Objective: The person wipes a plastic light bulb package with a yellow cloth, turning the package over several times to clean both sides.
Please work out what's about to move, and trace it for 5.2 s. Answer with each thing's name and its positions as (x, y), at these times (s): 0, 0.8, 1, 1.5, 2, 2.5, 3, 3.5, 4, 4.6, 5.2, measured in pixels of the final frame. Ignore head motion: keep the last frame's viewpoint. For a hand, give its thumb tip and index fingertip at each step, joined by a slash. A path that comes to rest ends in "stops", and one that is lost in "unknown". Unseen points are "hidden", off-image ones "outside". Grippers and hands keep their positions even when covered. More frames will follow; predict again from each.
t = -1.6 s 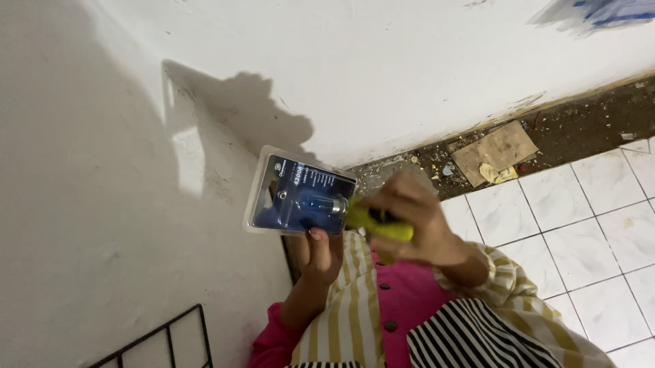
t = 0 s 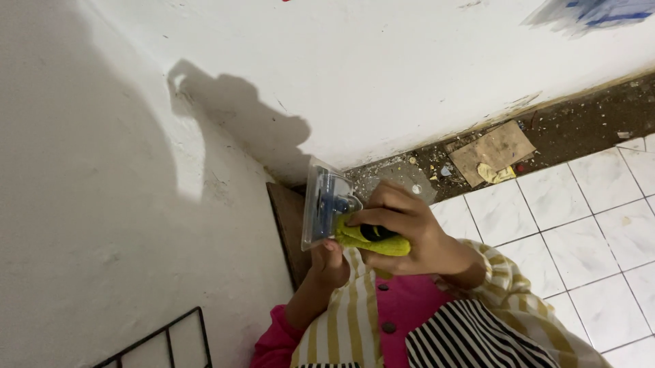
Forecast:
blue plastic light bulb package: (327, 204) (330, 199) (328, 196) (337, 197) (333, 195) (339, 195) (338, 194) (354, 197) (347, 188) stops
yellow cloth with black part: (372, 235) (378, 235) (382, 232) (394, 206) (393, 212) (393, 201) (392, 182) (394, 179) (378, 207) (388, 189) (386, 186)
left hand: (338, 237)/(334, 207) (338, 246)/(345, 241) (326, 237)/(329, 207) (336, 236)/(336, 210) (334, 228)/(355, 204) (327, 230)/(346, 204) (323, 224)/(346, 228) (340, 230)/(362, 208) (336, 224)/(344, 179) stops
right hand: (358, 243)/(353, 223) (364, 231)/(362, 212) (372, 238)/(366, 216) (379, 226)/(375, 209) (383, 221)/(376, 206) (380, 216)/(375, 199) (374, 210)/(364, 196) (377, 208)/(373, 194) (366, 244)/(360, 230) (376, 212)/(367, 196) (371, 207)/(366, 194)

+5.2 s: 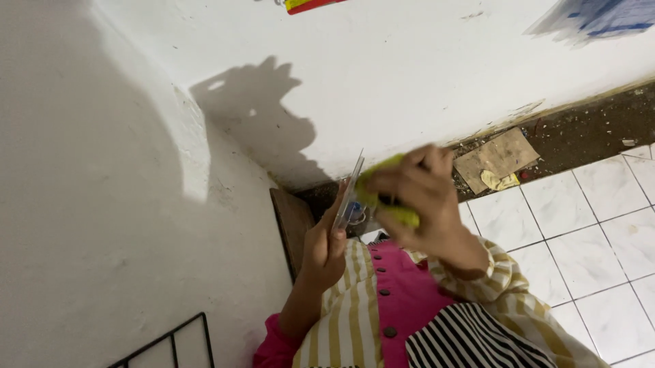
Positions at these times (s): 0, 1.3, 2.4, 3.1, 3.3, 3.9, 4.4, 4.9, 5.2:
blue plastic light bulb package: (350, 196) (336, 199) (345, 192) (318, 192) (314, 188) (311, 192) (292, 220) (297, 212) (301, 204)
yellow cloth with black part: (386, 191) (387, 188) (384, 183) (362, 202) (358, 211) (360, 207) (359, 231) (372, 208) (374, 208)
left hand: (339, 228)/(348, 187) (329, 222)/(350, 203) (342, 227)/(341, 185) (325, 231)/(338, 238) (321, 230)/(334, 223) (325, 232)/(337, 233) (309, 250)/(311, 227) (314, 245)/(293, 223) (317, 237)/(303, 230)
right hand: (371, 211)/(366, 198) (366, 215)/(360, 200) (362, 205)/(356, 197) (343, 233)/(337, 213) (341, 236)/(336, 222) (344, 240)/(332, 227) (340, 260)/(336, 247) (350, 236)/(350, 217) (355, 232)/(354, 217)

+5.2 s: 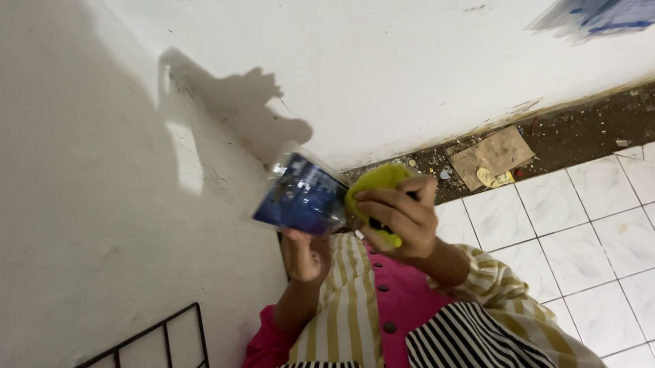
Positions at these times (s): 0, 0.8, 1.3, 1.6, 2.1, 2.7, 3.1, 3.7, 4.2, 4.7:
blue plastic light bulb package: (302, 196) (316, 186) (319, 187) (329, 192) (342, 190) (338, 190) (334, 187) (332, 185) (353, 192) (350, 187)
yellow cloth with black part: (377, 201) (382, 200) (408, 195) (414, 197) (400, 202) (393, 200) (389, 206) (396, 205) (391, 187) (383, 195)
left hand: (317, 230)/(304, 222) (301, 219)/(316, 192) (333, 222)/(328, 187) (339, 228)/(324, 194) (363, 227)/(347, 216) (350, 220)/(342, 216) (337, 225)/(321, 205) (352, 220)/(341, 189) (370, 225)/(362, 225) (363, 228)/(363, 227)
right hand: (357, 225)/(356, 210) (368, 207)/(364, 203) (394, 195)/(392, 182) (400, 198)/(399, 182) (386, 220)/(394, 191) (376, 217)/(379, 196) (372, 225)/(373, 204) (385, 223)/(386, 203) (370, 219)/(365, 202) (369, 227)/(369, 196)

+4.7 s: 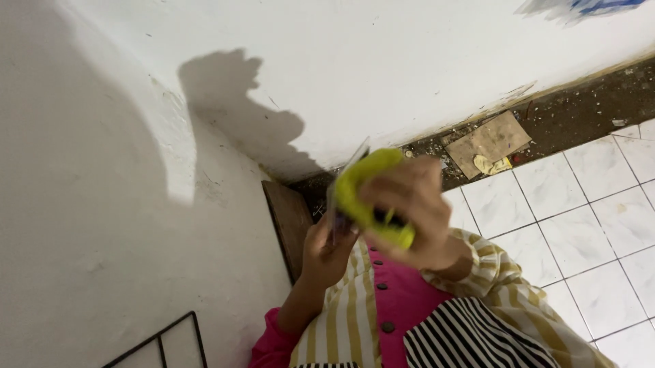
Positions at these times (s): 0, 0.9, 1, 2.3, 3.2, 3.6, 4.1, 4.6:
blue plastic light bulb package: (341, 187) (345, 181) (343, 188) (322, 193) (329, 185) (321, 185) (329, 183) (328, 176)
yellow cloth with black part: (372, 195) (366, 209) (374, 202) (378, 208) (395, 204) (367, 211) (372, 213) (374, 206)
left hand: (355, 228)/(355, 227) (351, 227)/(355, 224) (355, 229)/(356, 230) (336, 234)/(327, 204) (320, 224)/(328, 190) (321, 227)/(334, 201) (324, 226)/(330, 231) (334, 218)/(326, 177)
right hand: (359, 228)/(358, 196) (348, 236)/(348, 216) (357, 231)/(360, 201) (361, 218)/(360, 197) (380, 212)/(376, 196) (352, 229)/(352, 204) (359, 232)/(358, 210) (358, 234)/(363, 213)

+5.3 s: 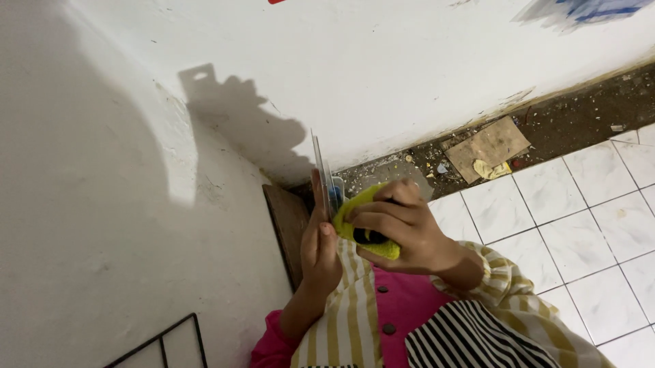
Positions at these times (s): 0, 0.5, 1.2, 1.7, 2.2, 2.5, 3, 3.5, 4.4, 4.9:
blue plastic light bulb package: (325, 182) (330, 182) (344, 193) (350, 199) (322, 196) (331, 194) (313, 183) (335, 183) (311, 200) (330, 211)
yellow cloth with black part: (366, 222) (374, 209) (384, 209) (393, 186) (387, 196) (394, 185) (408, 236) (385, 236) (376, 260) (387, 214)
left hand: (326, 221)/(320, 179) (325, 225)/(324, 190) (332, 237)/(347, 200) (330, 239)/(346, 201) (306, 221)/(323, 192) (298, 214)/(322, 182) (300, 210)/(297, 185) (324, 207)/(305, 183) (310, 206)/(313, 180) (322, 221)/(332, 216)
right hand: (354, 242)/(353, 220) (360, 236)/(357, 212) (374, 231)/(374, 200) (372, 209)/(378, 179) (375, 210)/(378, 185) (378, 197)/(380, 178) (384, 223)/(366, 197) (364, 211)/(363, 204) (358, 260)/(345, 233) (370, 231)/(378, 196)

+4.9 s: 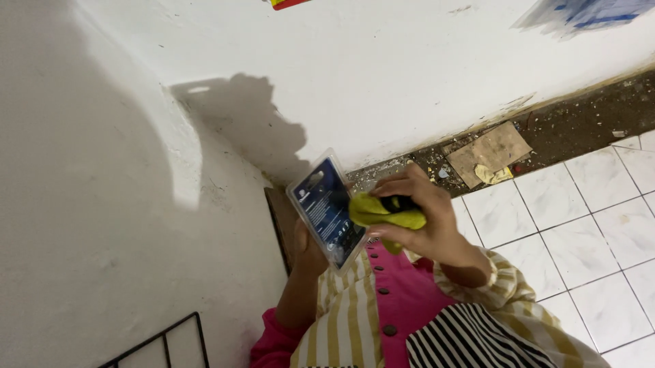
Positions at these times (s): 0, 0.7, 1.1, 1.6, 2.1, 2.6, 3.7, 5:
blue plastic light bulb package: (329, 211) (311, 201) (318, 193) (309, 203) (310, 217) (309, 217) (317, 210) (339, 211)
yellow cloth with black part: (385, 213) (354, 215) (358, 229) (362, 206) (357, 235) (359, 219) (349, 235) (361, 216)
left hand: (321, 220)/(330, 216) (312, 212)/(311, 190) (306, 207)/(314, 196) (312, 216)/(300, 188) (309, 243)/(296, 213) (318, 249)/(299, 210) (310, 247)/(311, 215) (323, 218)/(331, 218)
right hand: (367, 229)/(376, 195) (347, 228)/(340, 201) (353, 251)/(340, 233) (353, 232)/(346, 216) (348, 245)/(338, 230) (350, 233)/(346, 208) (337, 245)/(338, 220) (347, 242)/(340, 231)

